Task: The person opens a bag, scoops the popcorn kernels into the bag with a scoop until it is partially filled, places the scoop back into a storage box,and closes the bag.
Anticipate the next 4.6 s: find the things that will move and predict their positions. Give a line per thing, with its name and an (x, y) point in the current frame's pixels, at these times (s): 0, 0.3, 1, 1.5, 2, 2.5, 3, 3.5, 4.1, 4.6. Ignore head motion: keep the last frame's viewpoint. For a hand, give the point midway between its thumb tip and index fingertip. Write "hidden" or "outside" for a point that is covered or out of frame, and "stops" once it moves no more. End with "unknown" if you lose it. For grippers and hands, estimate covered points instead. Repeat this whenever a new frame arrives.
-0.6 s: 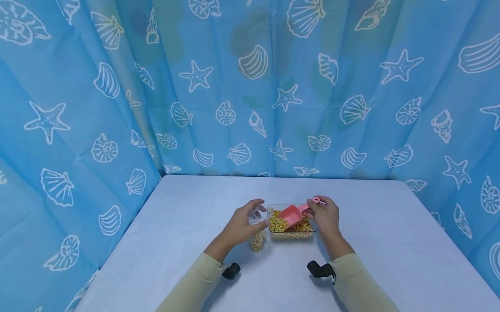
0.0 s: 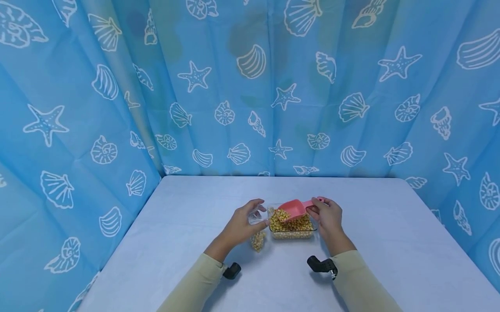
pink plastic scoop: (295, 208) (296, 205) (292, 195) (287, 198) (285, 199) (284, 199) (284, 199) (282, 198) (281, 196) (289, 192)
right hand: (317, 196) (318, 192) (314, 180) (308, 179) (305, 178) (304, 177) (303, 177) (301, 175) (300, 172) (309, 170)

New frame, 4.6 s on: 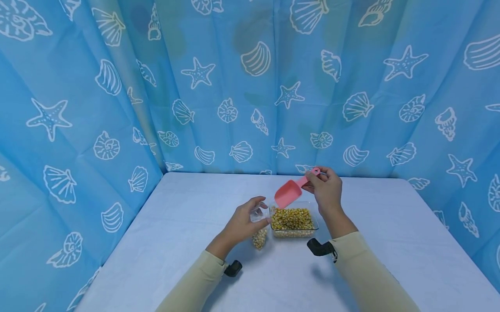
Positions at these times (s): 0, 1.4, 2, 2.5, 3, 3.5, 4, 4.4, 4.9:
pink plastic scoop: (291, 191) (294, 208) (291, 210) (293, 206) (295, 202) (293, 194) (287, 195) stops
right hand: (312, 169) (310, 187) (307, 190) (312, 190) (314, 187) (313, 178) (308, 176) (307, 174) (304, 172)

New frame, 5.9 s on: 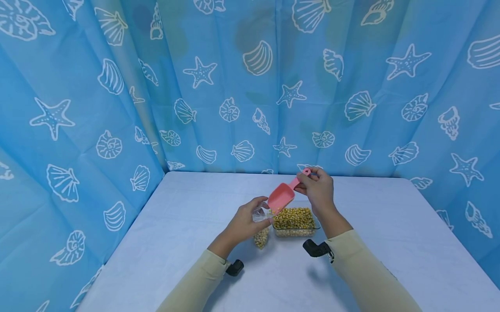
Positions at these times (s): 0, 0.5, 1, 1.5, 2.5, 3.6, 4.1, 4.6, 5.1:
pink plastic scoop: (284, 194) (288, 191) (304, 199) (313, 206) (300, 211) (297, 206) (298, 204) (298, 197) (294, 195)
right hand: (303, 170) (308, 168) (317, 175) (322, 180) (318, 192) (317, 192) (318, 191) (319, 182) (315, 178)

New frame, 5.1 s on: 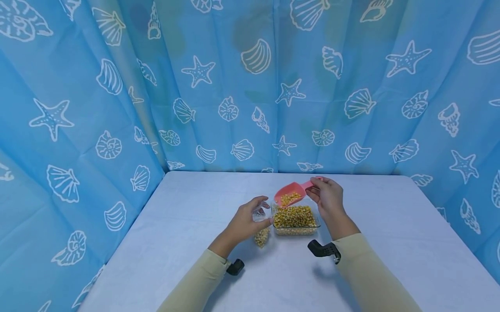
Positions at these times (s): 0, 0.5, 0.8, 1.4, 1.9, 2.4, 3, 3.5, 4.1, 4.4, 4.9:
pink plastic scoop: (294, 193) (290, 194) (288, 194) (287, 194) (286, 195) (287, 194) (286, 194) (286, 193) (283, 191) (282, 190) (294, 188)
right hand: (315, 176) (311, 176) (309, 174) (308, 173) (307, 172) (307, 172) (306, 171) (305, 171) (301, 167) (301, 166) (314, 166)

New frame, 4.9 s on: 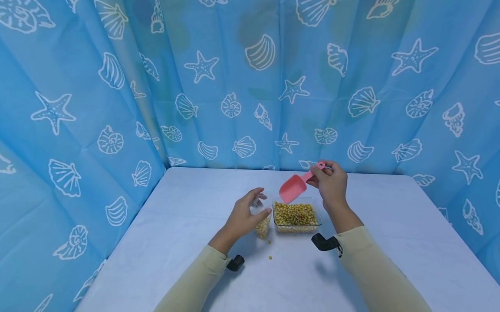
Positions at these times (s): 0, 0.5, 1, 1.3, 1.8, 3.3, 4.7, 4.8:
pink plastic scoop: (296, 186) (305, 196) (299, 202) (296, 202) (295, 205) (301, 198) (287, 188) (287, 188)
right hand: (317, 164) (323, 175) (318, 181) (316, 182) (311, 184) (320, 184) (308, 170) (308, 169)

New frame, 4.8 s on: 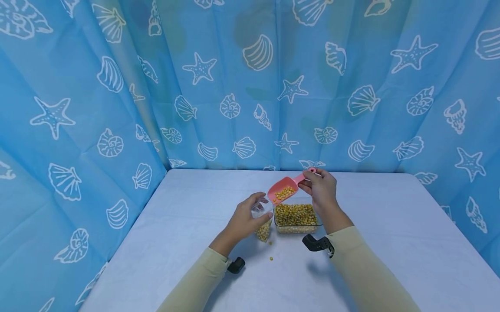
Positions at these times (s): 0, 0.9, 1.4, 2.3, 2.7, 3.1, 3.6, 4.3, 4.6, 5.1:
pink plastic scoop: (287, 188) (284, 187) (284, 186) (283, 186) (295, 185) (309, 192) (316, 194) (307, 200) (301, 203) (295, 207)
right hand: (307, 169) (304, 165) (303, 164) (302, 163) (315, 164) (327, 170) (328, 172) (326, 180) (319, 183) (310, 186)

